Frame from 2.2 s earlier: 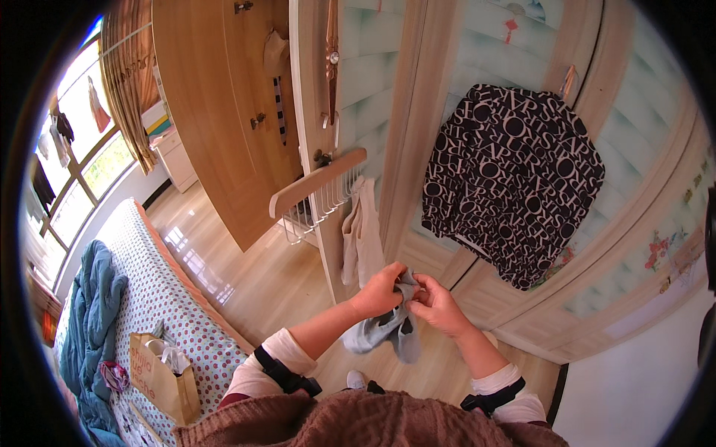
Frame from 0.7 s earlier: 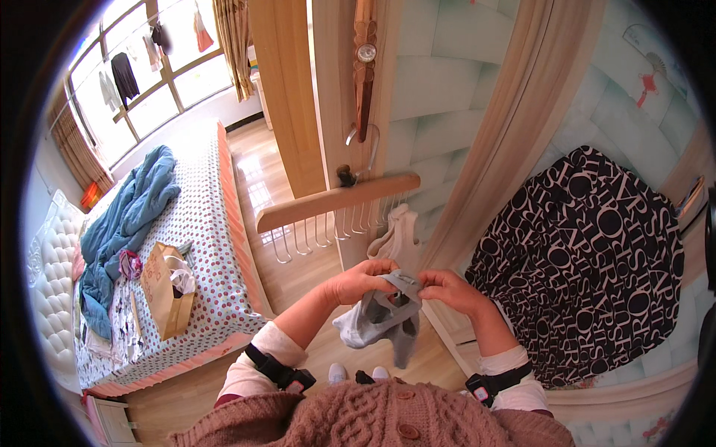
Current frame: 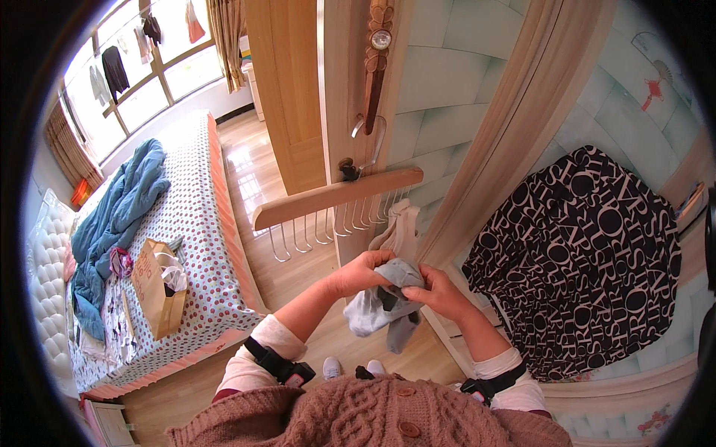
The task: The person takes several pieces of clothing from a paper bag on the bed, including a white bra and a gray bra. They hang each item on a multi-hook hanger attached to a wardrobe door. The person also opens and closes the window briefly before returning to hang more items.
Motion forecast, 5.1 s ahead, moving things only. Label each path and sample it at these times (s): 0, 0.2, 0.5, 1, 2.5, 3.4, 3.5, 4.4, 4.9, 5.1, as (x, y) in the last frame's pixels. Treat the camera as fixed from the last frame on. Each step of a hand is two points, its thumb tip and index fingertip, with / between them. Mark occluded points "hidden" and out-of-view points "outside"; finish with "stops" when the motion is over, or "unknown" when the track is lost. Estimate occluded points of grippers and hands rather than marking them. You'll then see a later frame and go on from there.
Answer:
gray bra: (386, 304) (394, 310) (398, 309) (408, 289) (402, 273) (400, 278) (399, 279) (437, 287) (432, 327) (424, 327)
left hand: (399, 281)/(403, 272) (396, 295)/(398, 287) (408, 293)/(412, 281) (408, 300)/(402, 275) (423, 258)/(419, 255) (412, 250)/(408, 247) (410, 252)/(406, 248) (406, 290)/(414, 281) (416, 340)/(428, 294) (408, 333)/(408, 311)
right hand: (406, 289)/(402, 278) (421, 285)/(417, 277) (419, 282)/(412, 280) (421, 278)/(412, 254) (427, 254)/(419, 220) (422, 259)/(412, 245) (424, 256)/(416, 243) (457, 276)/(456, 263) (468, 299)/(458, 294) (467, 293)/(459, 287)

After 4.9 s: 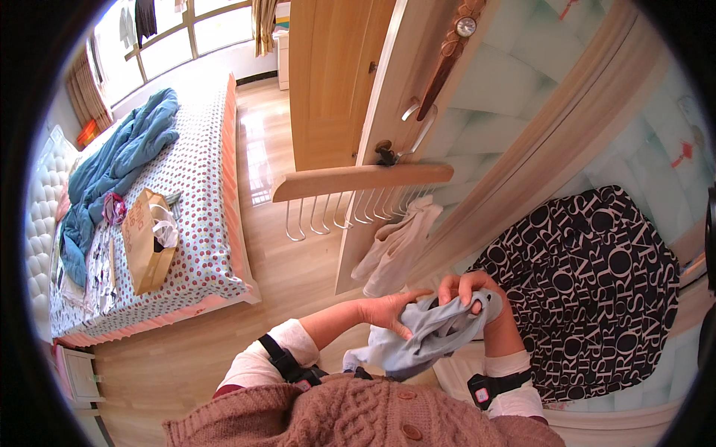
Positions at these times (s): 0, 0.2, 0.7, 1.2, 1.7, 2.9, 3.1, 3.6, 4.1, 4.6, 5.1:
gray bra: (431, 332) (422, 330) (411, 304) (406, 281) (414, 287) (414, 255) (410, 260) (407, 261) (402, 265) (401, 271) (397, 279)
left hand: (409, 342)/(428, 296) (402, 333)/(405, 310) (391, 305)/(381, 286) (386, 288)/(377, 264) (386, 285)/(373, 254) (420, 236)/(414, 222) (412, 225)/(410, 209) (412, 221)/(413, 200) (406, 229)/(411, 209) (406, 233)/(415, 215) (403, 243)/(415, 224)
right hand: (477, 311)/(467, 304) (476, 305)/(468, 297) (479, 268)/(472, 270) (448, 243)/(445, 233) (446, 264)/(445, 260) (423, 219)/(427, 208) (426, 223)/(427, 206) (430, 210)/(433, 199) (429, 223)/(431, 210) (432, 223)/(437, 219) (434, 234)/(435, 226)

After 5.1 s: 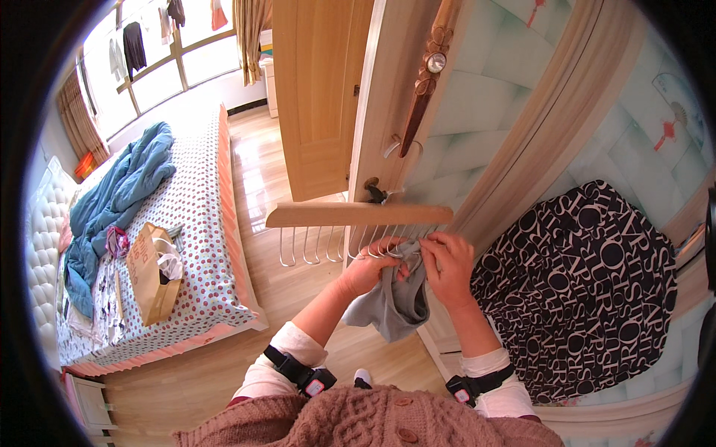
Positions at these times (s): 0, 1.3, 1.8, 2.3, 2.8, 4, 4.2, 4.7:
gray bra: (394, 296) (398, 304) (391, 305) (388, 316) (386, 301) hidden hidden hidden
wooden multi-hook hanger: (359, 216) (369, 232) (371, 237) (372, 239) (374, 229) hidden hidden hidden
left hand: (397, 262)/(407, 243) (401, 280)/(399, 272) (392, 284)/(390, 274) (401, 295)/(391, 280) (355, 316)/(342, 282) (194, 314)/(196, 313) (187, 302)/(191, 302) (195, 250)/(198, 253)
right hand: (425, 251)/(425, 243) (437, 233)/(427, 241) (439, 236)/(432, 247) (443, 238)/(437, 247) (466, 227)/(459, 227) (242, 268)/(249, 271) (226, 243)/(232, 247) (235, 183)/(240, 188)

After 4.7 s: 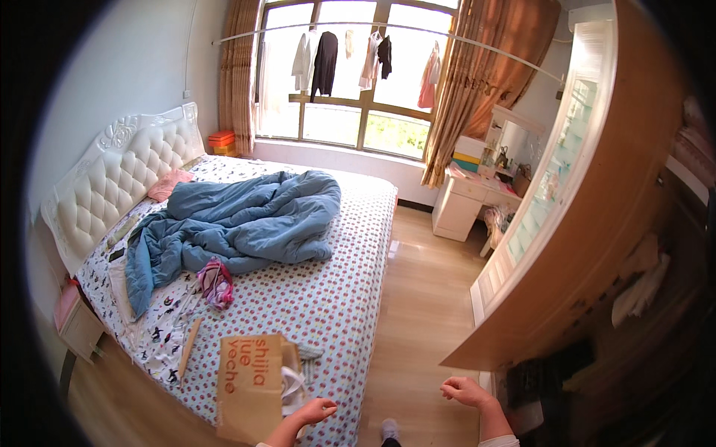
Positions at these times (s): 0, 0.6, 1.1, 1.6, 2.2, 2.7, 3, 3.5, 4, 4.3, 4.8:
pink garment: (428, 86) (428, 86) (428, 86) (428, 86) (428, 86) (430, 91) (454, 103) hidden hidden hidden hidden
brown patterned curtain: (475, 84) (475, 84) (475, 84) (475, 84) (475, 84) (475, 84) (475, 84) (459, 106) (475, 114) (469, 111) (458, 101)
sliding glass window pane: hidden hidden hidden hidden hidden hidden (446, 87) (446, 87) (450, 97) (459, 107) (455, 104)
left hand: (337, 409)/(336, 408) (367, 335)/(363, 338) (393, 244)/(390, 247) (420, 185)/(419, 188) (415, 134)/(413, 129) (426, 113)/(427, 111) (426, 116)/(427, 112) (427, 120)/(429, 117) (432, 123)/(435, 122) stops
right hand: (443, 386)/(442, 390) (433, 300)/(431, 304) (449, 243)/(448, 247) (461, 193)/(461, 196) (434, 136)/(434, 137) (421, 108)/(422, 103) (442, 98)/(447, 96) (447, 113)/(449, 110) (470, 120)/(474, 119) (466, 117)/(475, 119) (461, 115)/(471, 117)

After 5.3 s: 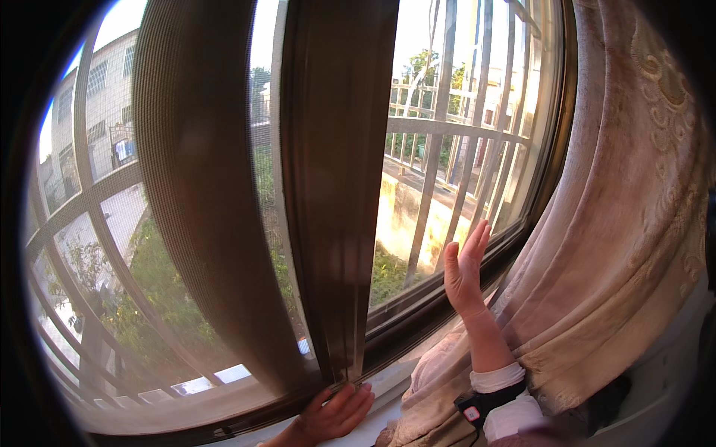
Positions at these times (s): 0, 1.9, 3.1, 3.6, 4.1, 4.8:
sliding mesh window screen: (117, 246) (71, 267) (86, 268) (73, 281) hidden hidden
left hand: (359, 405)/(368, 395) (255, 408)/(255, 393) (275, 403)/(261, 378) (278, 403)/(266, 377) outside unknown
right hand: (449, 246)/(486, 221) (483, 201)/(472, 204) (448, 243)/(431, 257) (411, 269)/(399, 273) unknown

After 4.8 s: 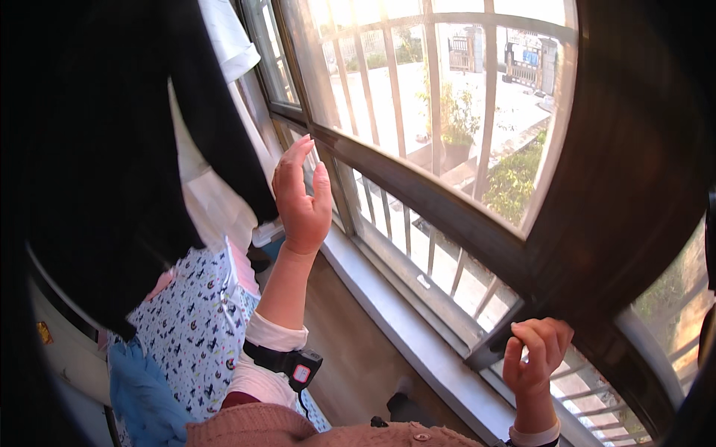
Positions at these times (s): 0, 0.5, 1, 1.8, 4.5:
sliding mesh window screen: (447, 89) (442, 77) (430, 68) (422, 72) (331, 46)
left hand: (320, 168)/(312, 145) (317, 115)/(308, 103) (309, 109)/(306, 97) (290, 118)/(287, 104) (362, 101)/(349, 86)
right hand: (515, 336)/(518, 328) (492, 269)/(492, 259) (484, 238)/(486, 238) (436, 184)/(454, 165) (388, 204)/(385, 193)

